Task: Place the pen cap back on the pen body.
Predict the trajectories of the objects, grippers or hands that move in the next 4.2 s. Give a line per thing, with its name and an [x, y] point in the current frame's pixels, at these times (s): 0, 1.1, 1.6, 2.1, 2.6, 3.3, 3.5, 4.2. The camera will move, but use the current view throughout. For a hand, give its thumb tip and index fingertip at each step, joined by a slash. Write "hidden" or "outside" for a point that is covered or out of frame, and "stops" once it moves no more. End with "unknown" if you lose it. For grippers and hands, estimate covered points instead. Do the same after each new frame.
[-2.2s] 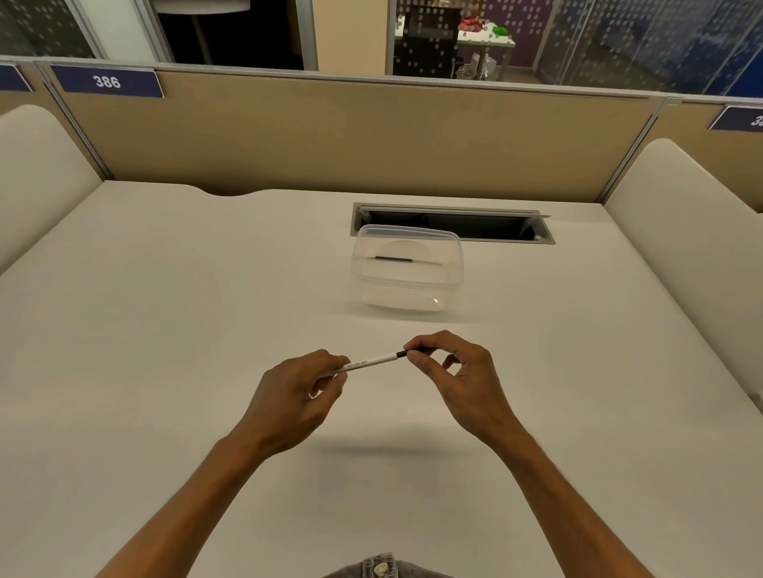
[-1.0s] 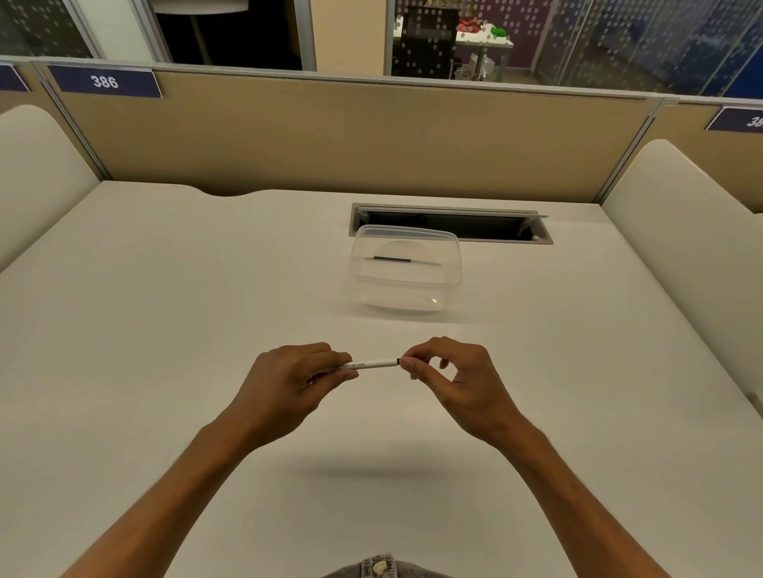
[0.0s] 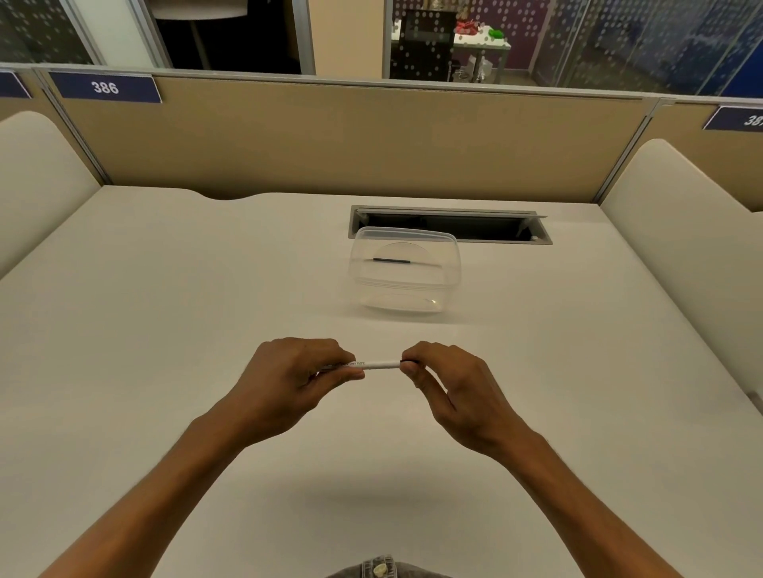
white pen with black cap: [354, 365] [351, 362] [362, 369] [352, 364] [357, 360] [345, 354] [347, 346] [344, 335]
left hand: [360, 370]/[354, 375] [370, 373]/[359, 375] [371, 372]/[367, 380] [367, 374]/[353, 378] [373, 364]/[365, 377] [365, 365]/[348, 365] [368, 354]/[358, 356] [366, 349]/[356, 336]
right hand: [406, 360]/[407, 376] [408, 352]/[418, 388] [407, 363]/[405, 367] [406, 356]/[413, 388] [408, 357]/[410, 355] [408, 351]/[421, 385] [409, 338]/[409, 372] [413, 330]/[438, 368]

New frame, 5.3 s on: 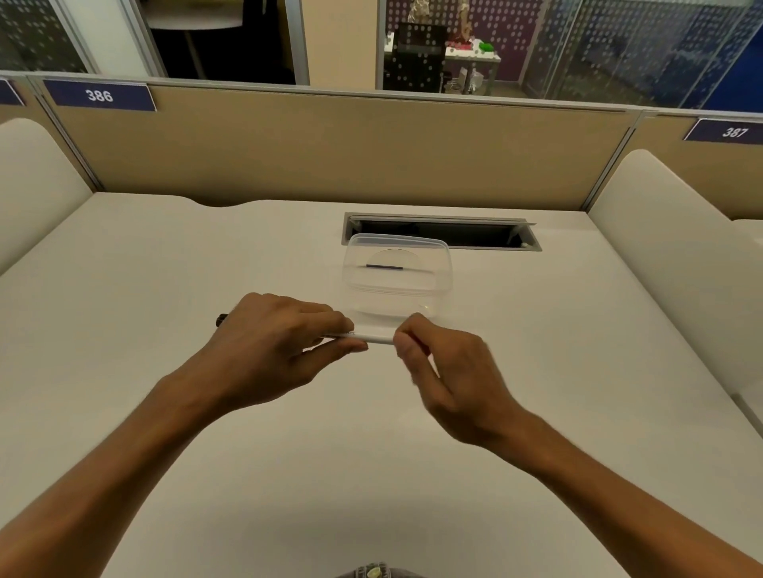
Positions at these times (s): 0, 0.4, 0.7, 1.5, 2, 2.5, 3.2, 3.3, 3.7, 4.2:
left hand: [361, 349]/[349, 343] [364, 356]/[360, 364] [371, 352]/[366, 355] [376, 356]/[368, 362] [364, 345]/[352, 337] [368, 348]/[368, 354] [366, 344]/[359, 344] [367, 344]/[362, 345] [364, 344]/[357, 333] [365, 341]/[361, 335]
right hand: [401, 333]/[404, 361] [397, 349]/[407, 352] [407, 342]/[417, 365] [403, 343]/[418, 346] [403, 318]/[422, 360] [400, 332]/[413, 342] [399, 333]/[403, 341] [398, 336]/[406, 338] [406, 317]/[420, 358] [402, 330]/[407, 334]

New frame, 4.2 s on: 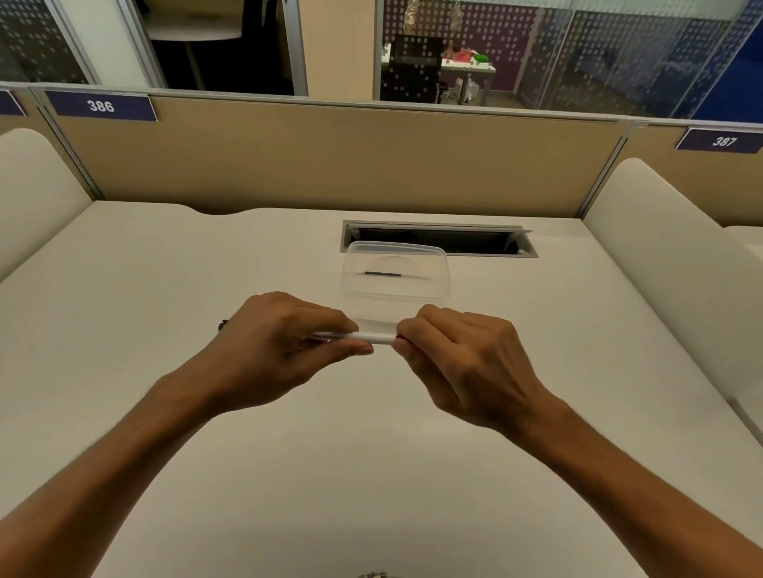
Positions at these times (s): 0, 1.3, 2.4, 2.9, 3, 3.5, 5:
right hand: [400, 336]/[406, 340] [396, 336]/[403, 335] [399, 330]/[403, 332] [401, 320]/[417, 363] [403, 319]/[417, 366] [403, 335]/[414, 344] [404, 329]/[413, 349]

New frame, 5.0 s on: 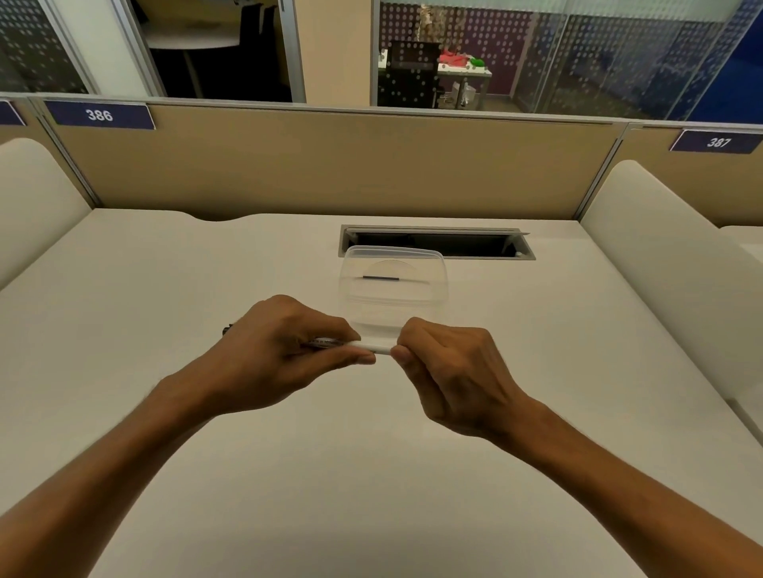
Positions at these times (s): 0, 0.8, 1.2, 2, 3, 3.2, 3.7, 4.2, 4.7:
white pen with black cap: [334, 343] [330, 326] [338, 322] [345, 333] [362, 327] [359, 314] [357, 312] [357, 317] [354, 322]
left hand: [369, 353]/[364, 356] [358, 335]/[360, 333] [368, 337]/[360, 330] [380, 340]/[371, 348] [405, 336]/[392, 344] [397, 333]/[375, 329] [394, 324]/[381, 318] [398, 327]/[382, 329] [391, 329]/[359, 342]
right hand: [399, 334]/[409, 355] [394, 326]/[397, 332] [398, 312]/[413, 348] [408, 324]/[418, 339] [429, 317]/[437, 340] [428, 302]/[442, 350] [427, 316]/[425, 318] [426, 309]/[432, 334] [420, 308]/[428, 346]

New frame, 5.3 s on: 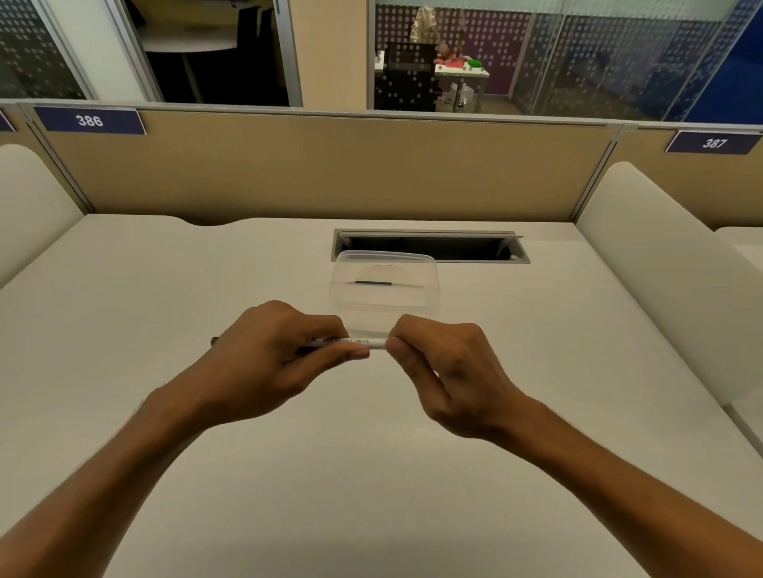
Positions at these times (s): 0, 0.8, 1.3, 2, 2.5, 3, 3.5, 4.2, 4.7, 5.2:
white pen with black cap: [330, 342] [327, 340] [322, 342] [329, 351] [371, 355] [384, 381] [408, 385] [406, 376] [404, 369] [414, 376]
left hand: [363, 349]/[343, 361] [356, 346]/[348, 359] [355, 353]/[339, 361] [363, 360]/[344, 363] [358, 368]/[373, 379] [390, 405]/[381, 394] [340, 435]/[324, 389] stops
right hand: [390, 334]/[401, 359] [387, 338]/[396, 350] [387, 331]/[401, 371] [389, 330]/[397, 369] [413, 310]/[408, 308] [410, 323]/[395, 360] [412, 352]/[421, 372] [403, 357]/[406, 381] [420, 341]/[404, 354] [418, 382]/[418, 377]

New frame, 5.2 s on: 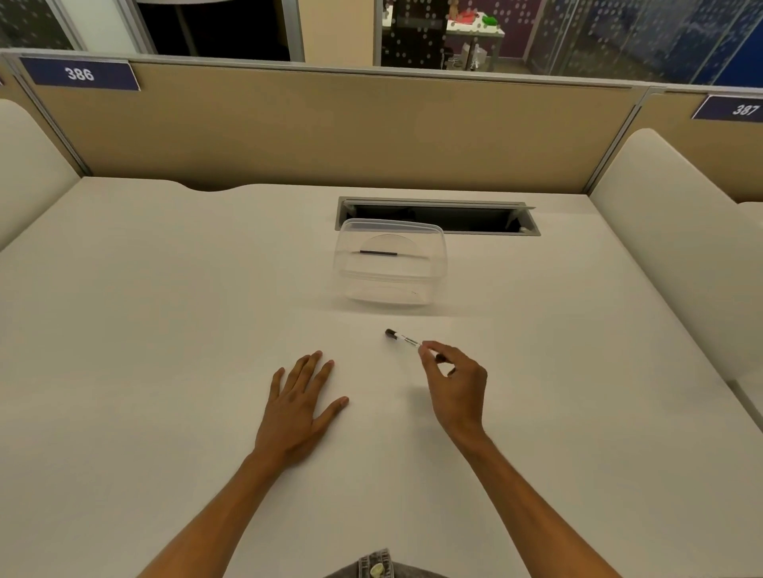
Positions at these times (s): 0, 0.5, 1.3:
white pen with black cap: [420, 346] [390, 365] [383, 367]
right hand: [423, 351]/[424, 347] [392, 382]/[399, 385] [381, 363]/[391, 372]

